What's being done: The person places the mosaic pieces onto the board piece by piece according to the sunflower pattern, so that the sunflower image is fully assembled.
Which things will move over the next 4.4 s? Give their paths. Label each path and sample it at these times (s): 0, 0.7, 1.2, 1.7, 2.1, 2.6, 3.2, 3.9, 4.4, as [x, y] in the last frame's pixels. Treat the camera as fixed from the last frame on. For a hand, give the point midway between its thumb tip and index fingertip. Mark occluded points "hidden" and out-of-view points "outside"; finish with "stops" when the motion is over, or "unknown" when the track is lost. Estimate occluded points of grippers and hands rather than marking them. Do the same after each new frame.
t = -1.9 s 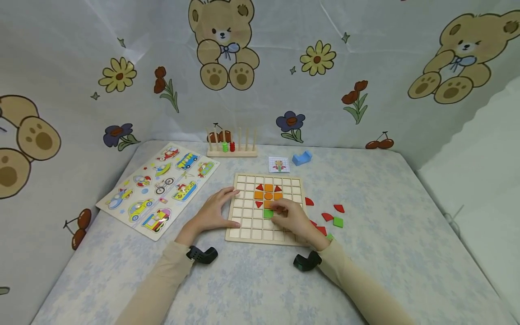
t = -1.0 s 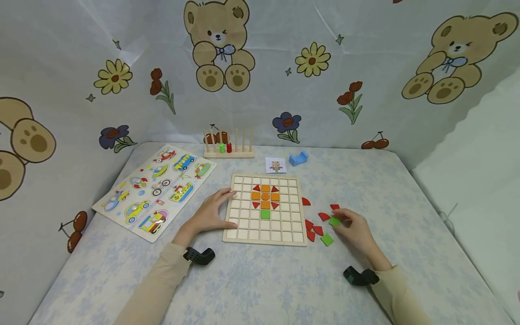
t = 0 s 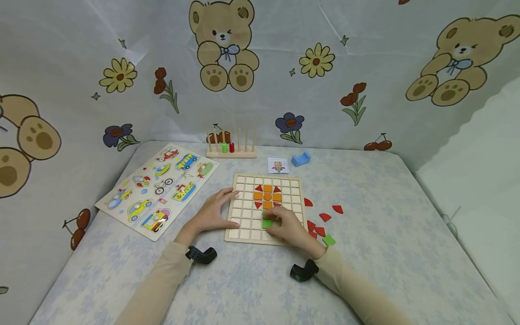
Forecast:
green square tile: [329, 240] [329, 234] [323, 230] [269, 233] stops
red quarter-circle tile: [308, 202] [308, 202] [308, 202] [308, 202] [308, 202] [308, 202] [308, 202] [296, 207] [283, 214]
right hand: [267, 224] [321, 231] [322, 230] [270, 234] [266, 236] [269, 232] [309, 203] [295, 206] [281, 216]

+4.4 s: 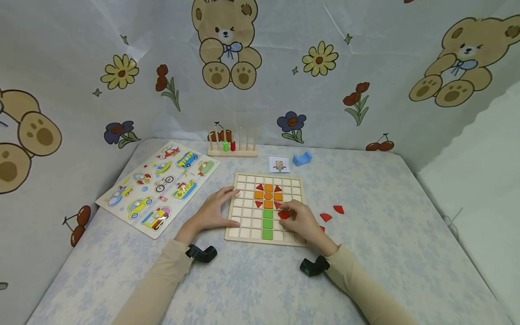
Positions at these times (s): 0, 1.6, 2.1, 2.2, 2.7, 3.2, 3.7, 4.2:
red quarter-circle tile: [326, 217] [325, 216] [300, 213] [294, 214] [288, 216] stops
red quarter-circle tile: [339, 209] [339, 209] [339, 209] [339, 209] [339, 209] [338, 208] [319, 211] [321, 211]
right hand: [282, 216] [326, 214] [300, 213] [294, 213] [310, 207] [342, 206] [324, 210] [326, 209]

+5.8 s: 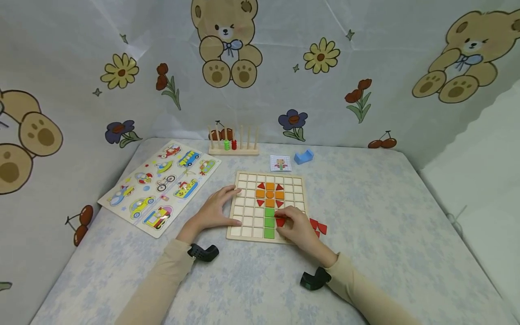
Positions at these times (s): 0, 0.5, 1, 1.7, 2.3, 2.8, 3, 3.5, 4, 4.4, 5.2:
red quarter-circle tile: [314, 223] [314, 223] [314, 223] [316, 226] [292, 213] [273, 213] [260, 211] [250, 211] stops
right hand: [279, 222] [279, 222] [311, 219] [319, 225] [295, 214] [273, 213] [261, 210] [251, 210] [263, 210] [317, 227] [331, 230]

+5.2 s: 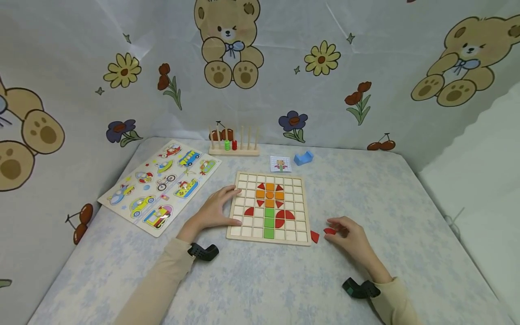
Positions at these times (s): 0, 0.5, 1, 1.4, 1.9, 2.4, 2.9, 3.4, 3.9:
red quarter-circle tile: [330, 231] [321, 224] [264, 210] [259, 211] stops
red quarter-circle tile: [314, 237] [314, 237] [314, 237] [314, 237] [314, 237] [314, 237] [319, 233] [324, 227] hidden
right hand: [330, 231] [319, 224] [261, 211] [259, 211] [261, 210] [316, 230] [319, 233] [326, 225] unknown

